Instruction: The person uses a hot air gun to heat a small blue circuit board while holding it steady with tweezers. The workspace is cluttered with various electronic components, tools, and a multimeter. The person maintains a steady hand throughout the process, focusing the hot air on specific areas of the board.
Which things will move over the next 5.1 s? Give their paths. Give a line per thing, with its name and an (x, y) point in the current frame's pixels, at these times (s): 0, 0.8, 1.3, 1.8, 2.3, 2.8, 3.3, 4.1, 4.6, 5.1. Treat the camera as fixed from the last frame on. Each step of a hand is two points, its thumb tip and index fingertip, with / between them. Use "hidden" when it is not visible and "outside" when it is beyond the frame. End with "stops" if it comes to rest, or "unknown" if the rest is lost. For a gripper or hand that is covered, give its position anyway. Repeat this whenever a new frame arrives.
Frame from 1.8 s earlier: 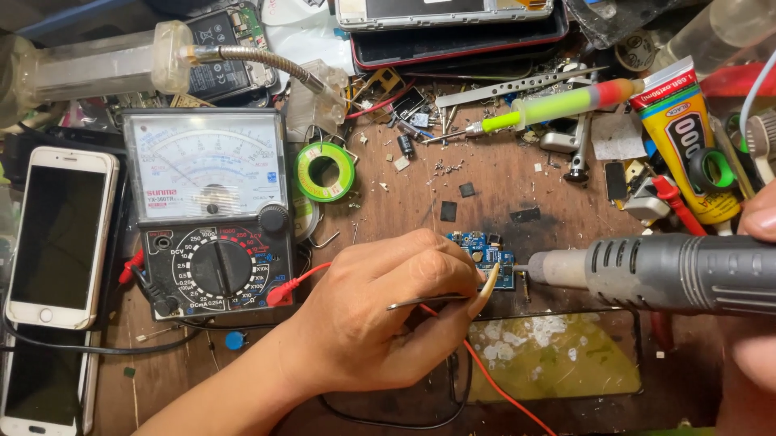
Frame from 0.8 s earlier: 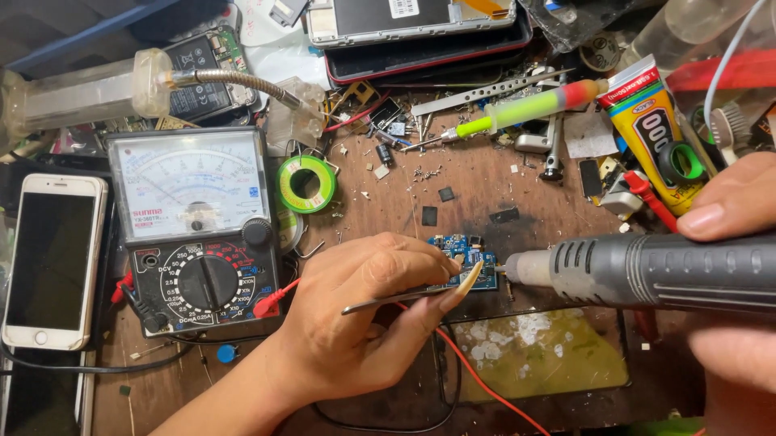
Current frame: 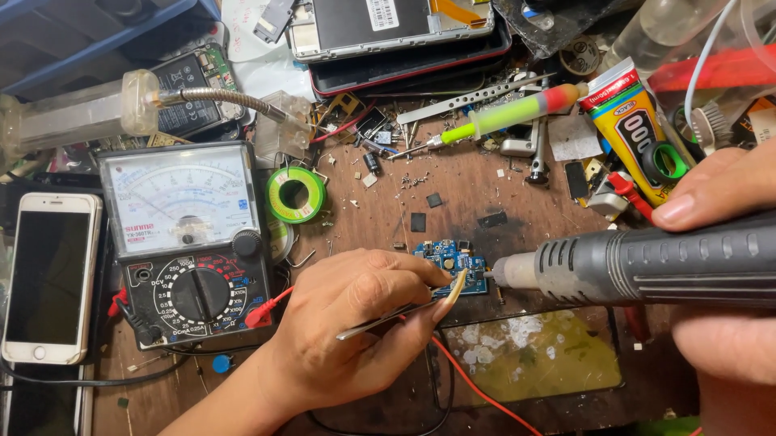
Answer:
thin metal tweezers: (386, 319) (402, 316) stops
left hand: (442, 304)/(423, 297) (453, 313)/(434, 302) (454, 312)/(435, 303) (455, 309)/(435, 303) (454, 308)/(434, 301) (453, 308)/(434, 301) (452, 309)/(434, 299) (454, 309)/(439, 295) stops
right hand: (662, 320)/(687, 213) (655, 323)/(672, 217) (651, 322)/(668, 214) (651, 325)/(664, 214) (658, 313)/(676, 203) (666, 328)/(662, 196) (653, 325)/(657, 204) (660, 330)/(656, 198) (648, 335)/(642, 210) (664, 325)/(660, 202)

